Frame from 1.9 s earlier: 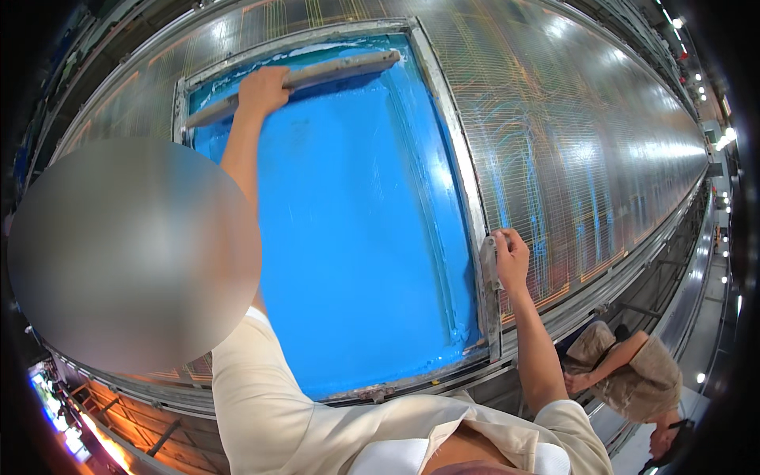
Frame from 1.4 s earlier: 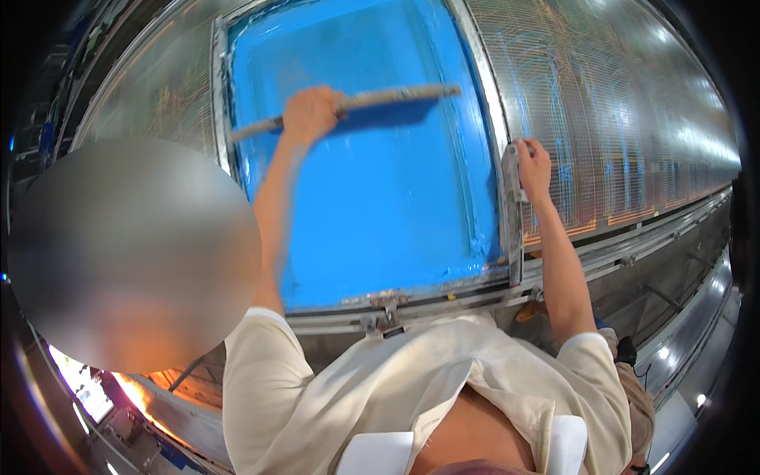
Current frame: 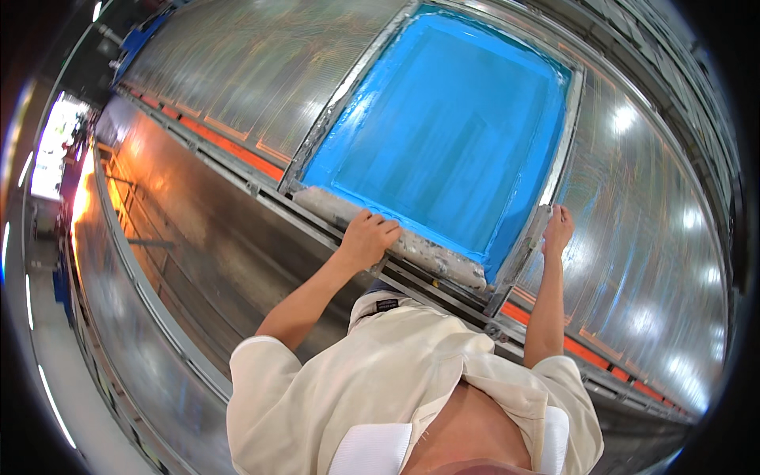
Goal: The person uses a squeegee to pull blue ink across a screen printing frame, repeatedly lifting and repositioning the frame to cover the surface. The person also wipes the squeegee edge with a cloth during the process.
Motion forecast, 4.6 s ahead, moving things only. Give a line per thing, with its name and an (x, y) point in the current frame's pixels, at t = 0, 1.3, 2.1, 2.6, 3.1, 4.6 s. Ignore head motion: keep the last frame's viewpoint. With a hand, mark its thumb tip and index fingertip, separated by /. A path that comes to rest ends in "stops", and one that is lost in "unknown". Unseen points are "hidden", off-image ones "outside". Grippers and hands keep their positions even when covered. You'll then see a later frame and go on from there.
long wooden squeegee: (389, 237) (500, 55) (401, 229) (377, 197) (280, 173) (363, 73)
metal screen printing frame with blue mesh: (442, 142) (465, 134) (447, 147) (433, 126) (363, 93) (361, 105)
left hand: (385, 238)/(394, 233) (494, 59)/(495, 53) (397, 231)/(409, 225) (367, 199)/(378, 194) (274, 177)/(282, 168) (356, 71)/(363, 72)
right hand: (556, 206)/(553, 205) (557, 230)/(554, 232) (558, 212)/(557, 213) (556, 185)/(555, 183) (465, 142)/(468, 145) (464, 151)/(466, 161)

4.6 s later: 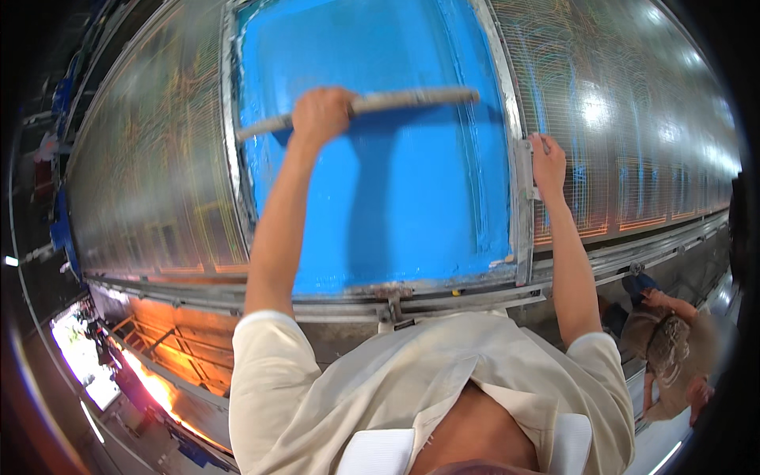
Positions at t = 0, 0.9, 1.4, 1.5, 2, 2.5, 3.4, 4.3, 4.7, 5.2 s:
long wooden squeegee: (359, 104) (324, 256) (256, 295) (255, 293) (228, 117) (223, 32) (258, 237) (182, 232) (175, 257) (169, 266)
metal screen printing frame with blue mesh: (374, 137) (318, 118) (252, 147) (258, 144) (254, 142) (256, 142) (266, 109) (184, 129) (183, 152) (172, 159)
left hand: (347, 108)/(355, 102) (319, 263)/(324, 255) (253, 296)/(255, 288) (253, 294)/(253, 286) (218, 124)/(226, 110) (226, 42)/(224, 29) (261, 242)/(263, 243) (196, 238)/(189, 235) (178, 260)/(175, 254) (170, 269)/(168, 260)
right hand: (534, 134)/(533, 138) (491, 104)/(487, 103) (394, 128)/(396, 127) (402, 131)/(406, 128) (390, 151)/(396, 152) (387, 157)/(394, 162) (397, 84)/(406, 84) (266, 97)/(281, 95) (242, 121)/(252, 112) (233, 153)/(245, 148)

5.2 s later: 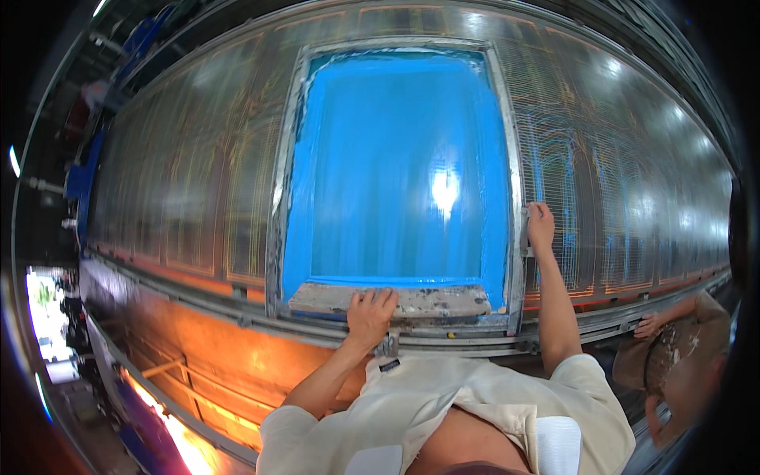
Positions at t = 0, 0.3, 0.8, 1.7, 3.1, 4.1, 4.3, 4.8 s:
long wooden squeegee: (389, 302) (390, 156) (393, 62) (395, 293) (265, 261) (288, 83) (279, 143) (272, 278)
metal screen printing frame with blue mesh: (398, 172) (400, 170) (405, 162) (403, 177) (295, 174) (295, 170) (297, 178) (308, 171)
left hand: (387, 306)/(393, 293) (379, 160)/(388, 151) (394, 70)/(393, 59) (393, 293)/(400, 284) (258, 265)/(263, 255) (289, 89)/(287, 79) (277, 146)/(280, 141) (272, 274)/(276, 270)
right hand: (531, 204)/(530, 203) (532, 207)/(530, 209) (532, 212)/(530, 216) (534, 189)/(533, 187) (417, 184)/(421, 187) (410, 186)/(420, 195) (418, 185)/(428, 190) (433, 167)/(435, 173)

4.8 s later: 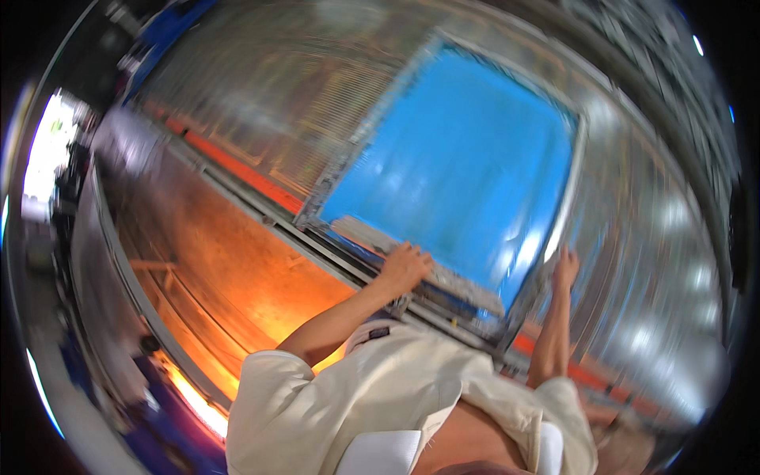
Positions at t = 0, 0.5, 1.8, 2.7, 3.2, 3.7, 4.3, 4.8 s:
long wooden squeegee: (418, 268) (412, 265) (324, 164) (404, 52) (308, 201) (320, 191) (299, 207) (348, 131)
metal screen printing frame with blue mesh: (461, 176) (463, 177) (370, 132) (372, 128) (367, 137) (381, 117) stops
left hand: (421, 265)/(425, 262) (395, 265)/(408, 255) (313, 162)/(325, 155) (399, 57)/(402, 49) (298, 198)/(308, 193) (310, 196)/(320, 190) (290, 207)/(299, 202) (338, 130)/(350, 122)
right hand: (564, 244)/(560, 247) (588, 239)/(587, 241) (469, 192)/(473, 198) (473, 187)/(476, 198) (474, 177)/(478, 186) (501, 155)/(505, 160) (484, 174)/(490, 178) (475, 180)/(479, 188)

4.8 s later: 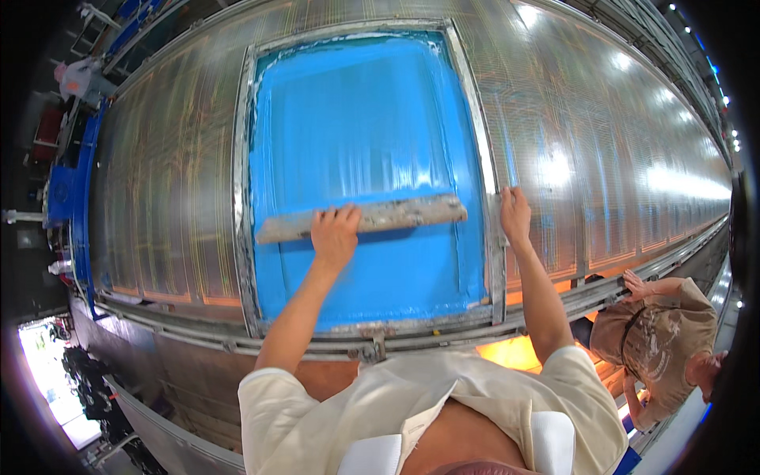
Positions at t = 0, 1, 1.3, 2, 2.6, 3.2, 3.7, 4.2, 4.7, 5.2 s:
long wooden squeegee: (361, 220) (354, 153) (376, 314) (321, 300) (236, 334) (234, 181) (237, 70) (236, 198) (253, 303) (190, 297)
metal screen printing frame with blue mesh: (366, 176) (364, 183) (362, 187) (310, 174) (244, 201) (250, 182) (252, 177) (254, 199) (270, 175) (195, 199)
left hand: (348, 224)/(356, 208) (343, 150)/(345, 150) (364, 316)/(372, 303) (319, 309)/(323, 298) (234, 340)/(235, 328) (222, 187)/(228, 176) (234, 78)/(234, 66) (225, 198)/(233, 193) (250, 307)/(255, 298) (189, 305)/(190, 296)
right hand: (506, 188)/(507, 190) (507, 184)/(507, 186) (503, 177)/(501, 181) (469, 160)/(470, 159) (369, 190)/(378, 186) (375, 205)/(384, 207) (375, 212)/(378, 215) (381, 199)/(390, 200) (406, 157)/(411, 158) (279, 174)/(289, 171)

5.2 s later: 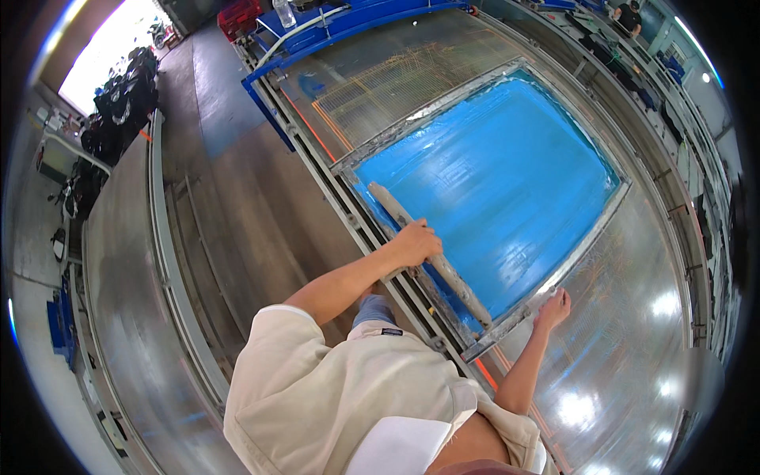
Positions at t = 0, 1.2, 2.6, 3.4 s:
long wooden squeegee: (431, 255) (439, 196) (412, 216) (389, 222)
metal screen printing frame with blue mesh: (489, 196) (483, 177) (474, 178) (479, 172)
left hand: (420, 256)/(432, 254) (430, 190)/(444, 188) (402, 209)/(417, 209) (375, 218)/(392, 213)
right hand: (561, 288)/(559, 288) (541, 279)/(540, 283) (548, 268)/(547, 272) (562, 265)/(560, 269)

